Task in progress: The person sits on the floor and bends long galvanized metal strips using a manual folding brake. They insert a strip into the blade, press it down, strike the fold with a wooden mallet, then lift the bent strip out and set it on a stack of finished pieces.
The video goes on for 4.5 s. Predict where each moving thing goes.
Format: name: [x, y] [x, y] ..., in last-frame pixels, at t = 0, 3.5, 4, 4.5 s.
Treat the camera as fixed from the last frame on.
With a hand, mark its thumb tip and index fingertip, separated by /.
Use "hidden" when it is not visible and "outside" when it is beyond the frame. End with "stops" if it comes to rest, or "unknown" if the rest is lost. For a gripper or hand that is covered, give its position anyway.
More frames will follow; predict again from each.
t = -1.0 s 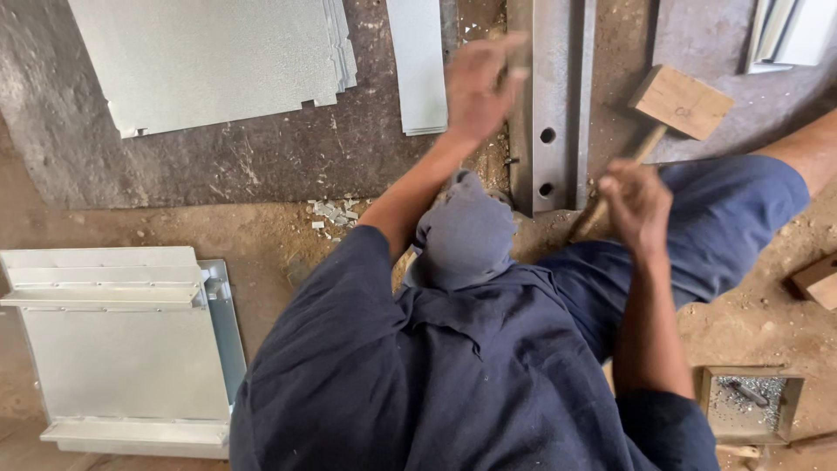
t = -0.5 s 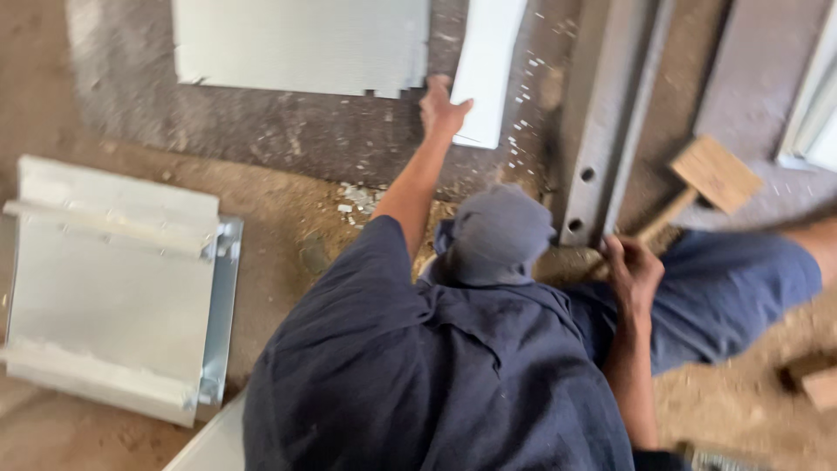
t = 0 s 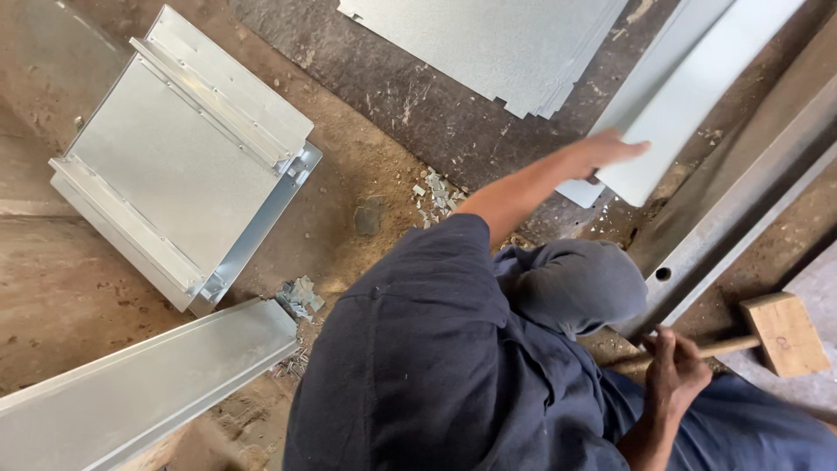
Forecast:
long galvanized metal strip: [706, 76] hidden hidden [649, 242]
wooden mallet: [748, 341] [700, 407] [664, 342] [675, 312]
right hand: [669, 329]/[662, 327] [644, 380]/[624, 371] [629, 358]/[601, 366] [628, 344]/[600, 364]

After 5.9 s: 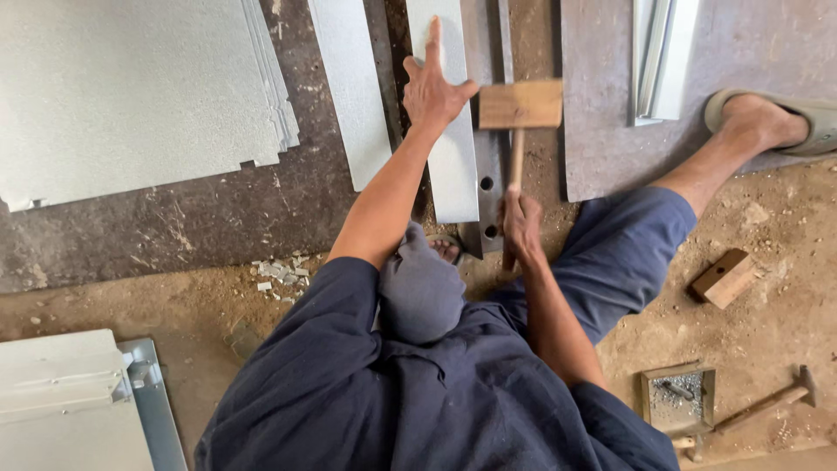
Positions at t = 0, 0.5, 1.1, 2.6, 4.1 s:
long galvanized metal strip: [447, 65] [451, 126] [451, 153] [446, 137] [446, 147]
wooden mallet: [518, 135] [541, 59] [507, 95] [504, 80] [504, 138]
left hand: [472, 86]/[428, 14] [472, 92]/[432, 28] [471, 92]/[435, 52] [466, 93]/[433, 43] [460, 183]/[442, 109]
right hand: [512, 185]/[500, 207] [530, 128]/[521, 141] [507, 143]/[507, 160] [524, 105]/[513, 125] [487, 190]/[492, 211]

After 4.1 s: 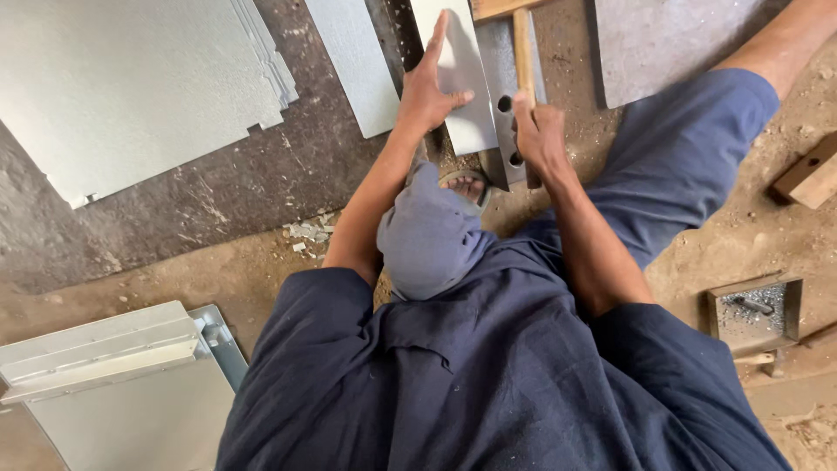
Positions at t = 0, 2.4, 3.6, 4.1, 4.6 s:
long galvanized metal strip: [454, 59] [457, 99] hidden [446, 79] [453, 77]
wooden mallet: [521, 33] [585, 118] [562, 123] [532, 98] [540, 81]
left hand: [477, 99]/[440, 12] [464, 91]/[436, 52] unknown
right hand: [508, 101]/[518, 125] [568, 166]/[556, 201] [553, 164]/[546, 188] [560, 158]/[547, 180] [555, 122]/[545, 148]

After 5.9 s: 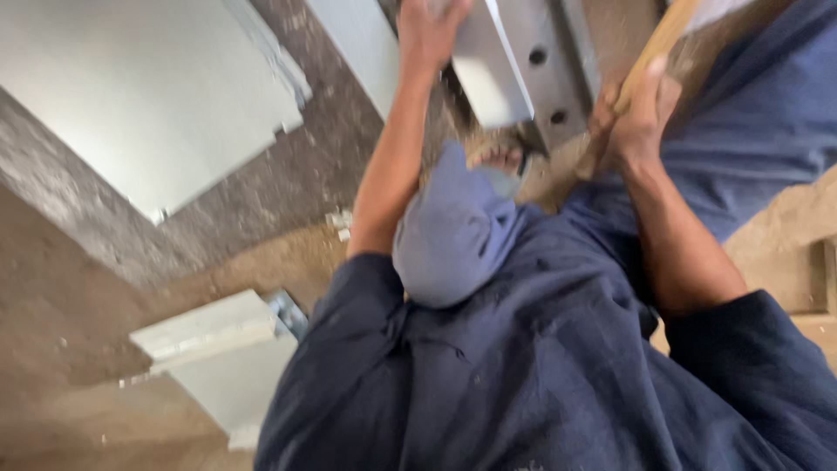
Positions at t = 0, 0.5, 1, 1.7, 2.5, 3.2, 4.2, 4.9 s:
long galvanized metal strip: [484, 59] [479, 47] [474, 39] [467, 26] [491, 77] [486, 72] [477, 37] outside
wooden mallet: [671, 29] [629, 16] outside outside [646, 34] [632, 15] outside outside
left hand: outside outside outside outside [471, 3]/outside outside outside outside
right hand: [624, 70]/[606, 97] [607, 85]/[593, 114] [609, 52]/[590, 86] [582, 73]/[589, 108] [625, 80]/[599, 116] [619, 32]/[604, 70] [562, 5]/[562, 54] outside/[579, 33]

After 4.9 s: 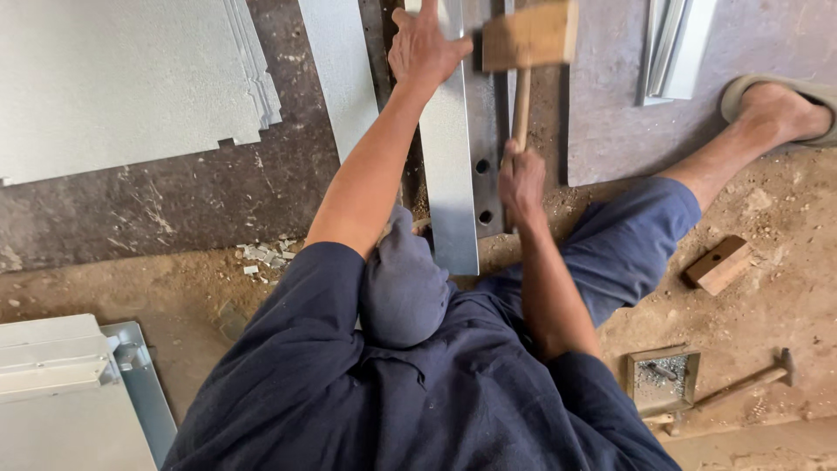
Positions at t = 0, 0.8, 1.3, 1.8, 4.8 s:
wooden mallet: [524, 76] [513, 13] outside outside [578, 27]
right hand: [512, 136]/[506, 168] [499, 87]/[507, 110] [560, 70]/[526, 90] [554, 48]/[539, 68] [542, 103]/[530, 123]

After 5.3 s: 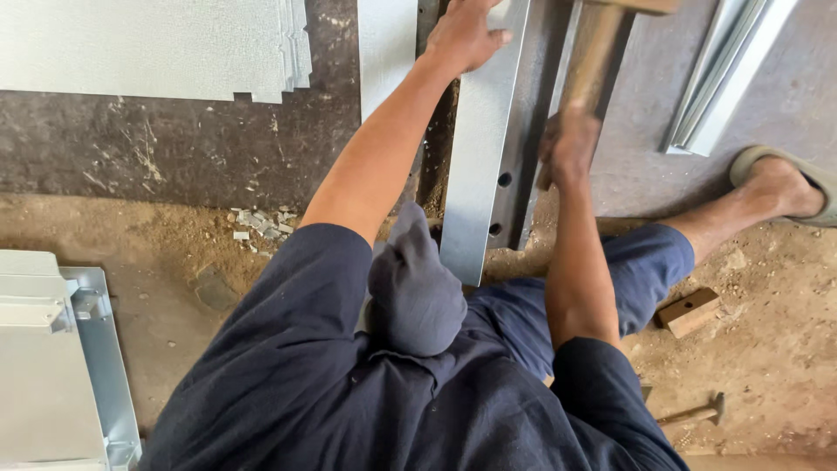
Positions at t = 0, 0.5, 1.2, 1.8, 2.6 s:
long galvanized metal strip: [484, 107] [449, 94] [394, 75] [452, 58] [482, 17]
wooden mallet: [596, 37] [598, 36] [542, 142] [524, 161] [537, 113]
right hand: [571, 103]/[556, 129] [581, 88]/[568, 114] [520, 217]/[501, 237] [515, 217]/[491, 239] [489, 177]/[484, 190]

